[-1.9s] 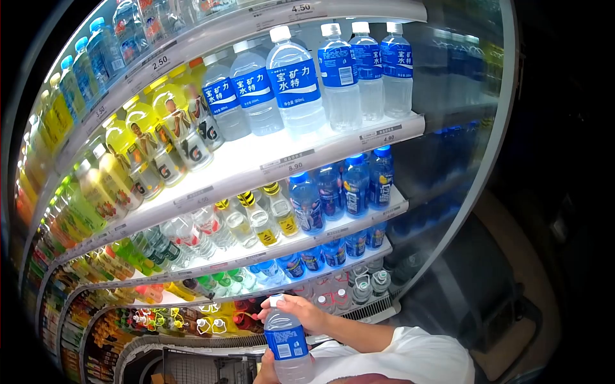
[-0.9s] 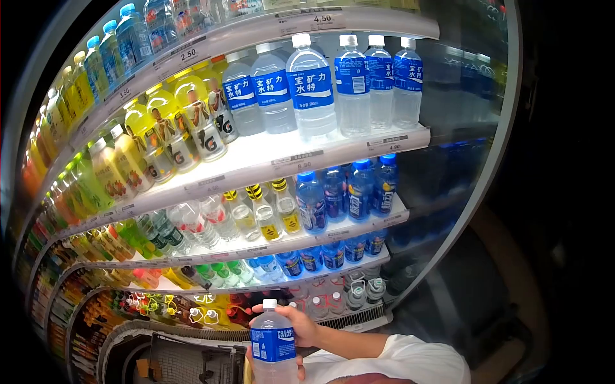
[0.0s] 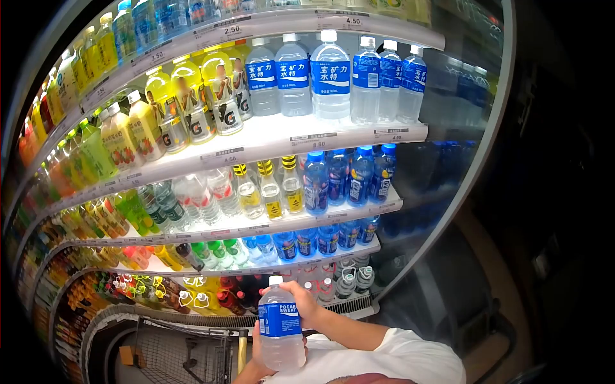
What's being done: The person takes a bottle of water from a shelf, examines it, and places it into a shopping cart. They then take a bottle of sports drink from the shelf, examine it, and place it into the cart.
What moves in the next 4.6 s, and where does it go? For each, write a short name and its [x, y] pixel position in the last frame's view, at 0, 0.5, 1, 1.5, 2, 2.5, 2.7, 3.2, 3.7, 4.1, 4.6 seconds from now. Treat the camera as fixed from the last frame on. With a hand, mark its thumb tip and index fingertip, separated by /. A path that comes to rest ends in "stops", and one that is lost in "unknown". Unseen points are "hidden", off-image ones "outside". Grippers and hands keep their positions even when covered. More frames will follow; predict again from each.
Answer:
Pocari Sweat bottle with blue label: [281, 324] [272, 329] [251, 335] [226, 348] [209, 368] [205, 382] outside outside outside outside outside
left hand: [252, 321]/[297, 326] [247, 322]/[288, 327] [227, 330]/[263, 326] [207, 346]/[238, 336] [196, 367]/[220, 355] [196, 382]/[218, 370] outside/[218, 375] outside outside outside outside
right hand: [281, 285]/[262, 292] [268, 290]/[255, 295] [241, 301]/[230, 303] [203, 320]/[198, 320] [184, 350]/[181, 347] [178, 366]/[177, 362] [178, 374]/[177, 369] outside/[170, 382] [176, 381]/[183, 373] [173, 375]/[180, 378] [183, 369]/[191, 379]

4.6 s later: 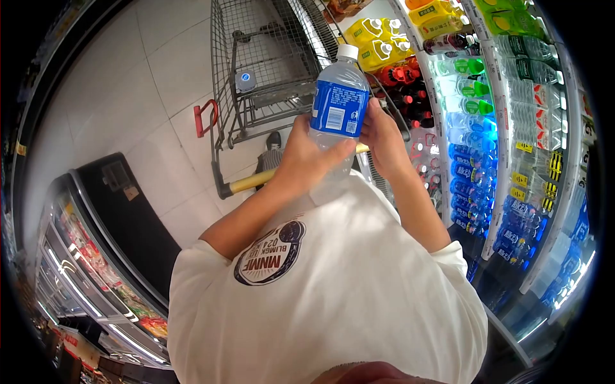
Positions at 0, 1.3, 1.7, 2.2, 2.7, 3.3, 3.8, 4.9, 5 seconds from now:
Pocari Sweat bottle with blue label: [337, 120] [264, 76] [214, 36] [279, 60] [262, 80] [260, 79] [274, 64] [268, 63] [268, 63]
wire shopping cart with yellow handle: [271, 69] [289, 56] [282, 62] [287, 51] [305, 39] [303, 34] [302, 36] [294, 37] [301, 38]
left hand: [353, 142]/[330, 120] [278, 83]/[267, 49] [236, 38]/[207, 18] [290, 67]/[287, 42] [266, 84]/[266, 63] [263, 82]/[254, 69] [288, 62]/[280, 53] [348, 144]/[344, 130] [355, 144]/[346, 134]
right hand: [375, 97]/[346, 105] [347, 124]/[354, 128] [346, 127]/[353, 131] [348, 127]/[356, 130] [349, 128]/[358, 133] [348, 129]/[357, 131] [346, 125]/[355, 130] [465, 127]/[458, 126] [495, 133]/[486, 130]

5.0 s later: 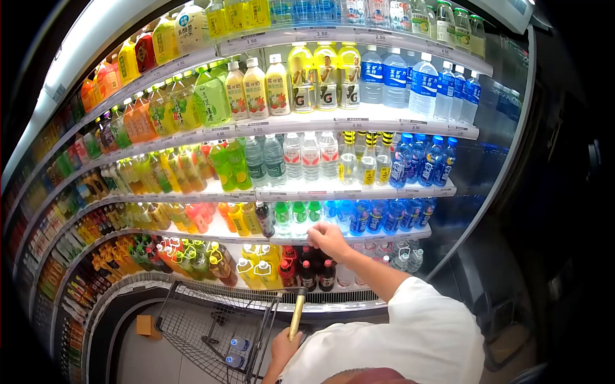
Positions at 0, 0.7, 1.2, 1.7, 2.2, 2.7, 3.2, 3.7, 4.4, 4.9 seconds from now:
yellow Gatorade bottle: [350, 76] [350, 74] [351, 77] [364, 106] [281, 255] [269, 270] [282, 259] [278, 259] [279, 258] [288, 257]
left hand: [302, 333]/[295, 335] [288, 325]/[283, 329] [287, 322]/[283, 326] [287, 325]/[284, 327] [261, 259]/[283, 245] [261, 271]/[267, 259] [303, 264]/[269, 247] [240, 257]/[279, 239] [245, 253]/[272, 236] [248, 246]/[266, 231]
right hand: [309, 230]/[308, 236] [345, 89]/[362, 81] [343, 88]/[360, 81] [359, 104]/[353, 108] [291, 277]/[290, 240] [286, 296]/[280, 254] [298, 295]/[286, 264] [317, 294]/[292, 287] [304, 300]/[300, 270] [331, 271]/[304, 284]

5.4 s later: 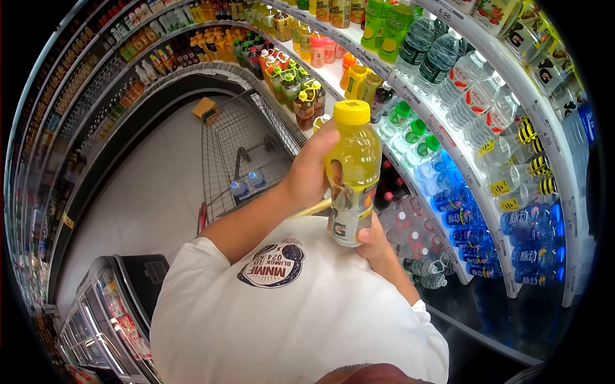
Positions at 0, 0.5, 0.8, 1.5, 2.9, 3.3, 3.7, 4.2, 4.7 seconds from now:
yellow Gatorade bottle: [352, 175] [351, 177] [346, 177] [293, 185] [215, 202] [216, 167] [265, 177] [269, 205] [269, 193]
wire shopping cart with yellow handle: [250, 156] [250, 156] [250, 156] [250, 156] [240, 171] [244, 172] [250, 175] [263, 173] [257, 165]
left hand: [330, 127]/[367, 124] [333, 139]/[368, 129] [329, 141]/[359, 124] [253, 136]/[273, 144] [158, 187]/[171, 181] [206, 164]/[196, 159] [264, 176]/[256, 166] [268, 206]/[263, 196] [278, 197]/[273, 192]
right hand: [361, 233]/[336, 203] [355, 235]/[334, 202] [352, 234]/[333, 201] [304, 213]/[292, 214] [294, 207]/[307, 209] [298, 224]/[309, 227] [304, 234]/[311, 237] [302, 242]/[313, 245] [299, 233]/[311, 234]

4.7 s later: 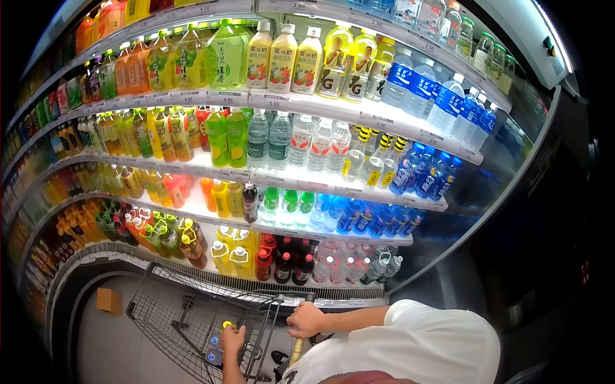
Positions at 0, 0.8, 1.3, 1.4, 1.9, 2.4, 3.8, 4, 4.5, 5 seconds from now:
yellow Gatorade bottle: [230, 333] [200, 325] stops
yellow Gatorade bottle: [359, 66] [359, 66] [361, 65] [359, 63] [365, 68] [396, 93] [337, 252] [315, 287] [276, 336] [250, 355]
wire shopping cart with yellow handle: [205, 319] [190, 322] stops
left hand: [243, 329]/[235, 328] [250, 345]/[243, 341] [234, 342]/[235, 341] [233, 340]/[234, 341] [234, 339]/[237, 342] [234, 336]/[233, 335] [305, 305]/[295, 288] [303, 311]/[285, 286] [273, 344]/[244, 314] [260, 361]/[213, 335]
right hand: [290, 332]/[296, 326] [356, 119]/[367, 109] [349, 79]/[371, 76] [346, 78]/[369, 76] [355, 77]/[365, 77] [398, 90]/[388, 95] [341, 281]/[328, 249] [334, 313]/[315, 283] [301, 350]/[282, 321] [272, 374]/[249, 358]

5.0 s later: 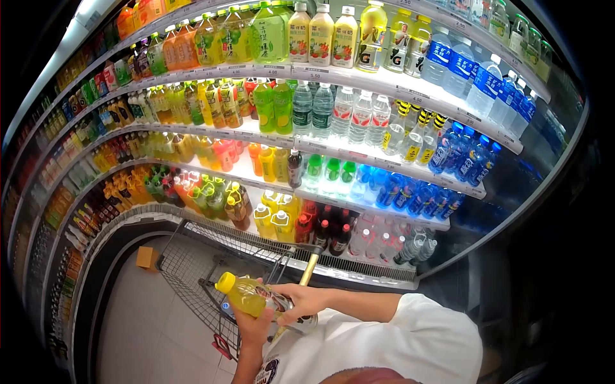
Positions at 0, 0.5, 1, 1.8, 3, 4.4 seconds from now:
yellow Gatorade bottle: [264, 300] [261, 290] [241, 278] [234, 284] [211, 287] [243, 279]
left hand: [272, 308]/[237, 280] [252, 295]/[250, 275] [217, 277]/[234, 260] [199, 284]/[224, 265] [185, 280]/[208, 270] [246, 283]/[242, 283]
right hand: [280, 323]/[264, 306] [260, 291]/[256, 298] [265, 294]/[258, 293] [264, 304]/[257, 289] [281, 279]/[287, 276] [282, 280]/[289, 274]

